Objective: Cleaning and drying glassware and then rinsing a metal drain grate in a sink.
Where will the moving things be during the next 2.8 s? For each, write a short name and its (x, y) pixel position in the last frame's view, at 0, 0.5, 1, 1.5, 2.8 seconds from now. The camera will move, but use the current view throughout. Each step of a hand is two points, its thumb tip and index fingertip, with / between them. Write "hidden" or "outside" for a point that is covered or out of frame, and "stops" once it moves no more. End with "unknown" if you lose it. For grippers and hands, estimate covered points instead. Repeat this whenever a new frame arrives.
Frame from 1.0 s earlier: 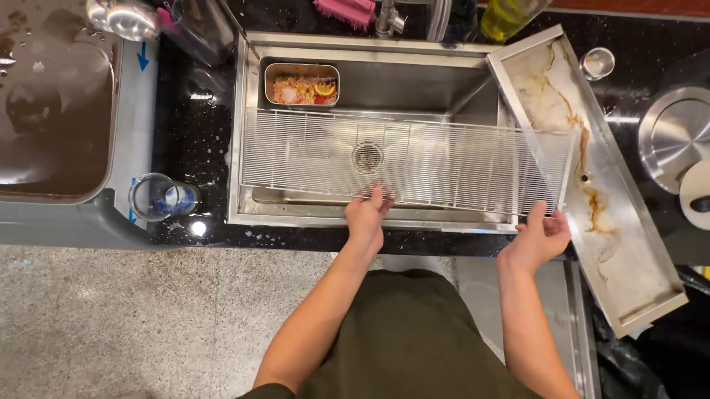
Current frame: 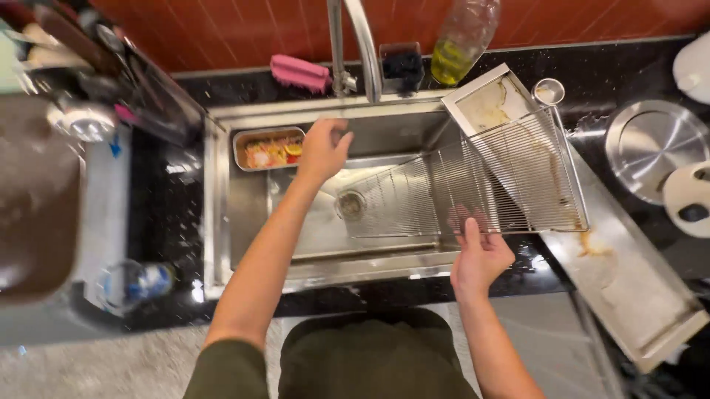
metal wire drain grate: (472, 186) (444, 178) (379, 135) (337, 135) (418, 149)
chrome faucet handle: (347, 84) (352, 102) (348, 102) (341, 102) (341, 102)
left hand: (345, 138)/(342, 136) (342, 147)/(345, 130) (345, 160)/(352, 150) (304, 161)/(308, 155) (355, 168)/(358, 164)
right hand: (471, 221)/(475, 209) (472, 193)/(469, 187) (411, 127)/(405, 124) (377, 152)/(376, 147) (420, 172)/(418, 162)

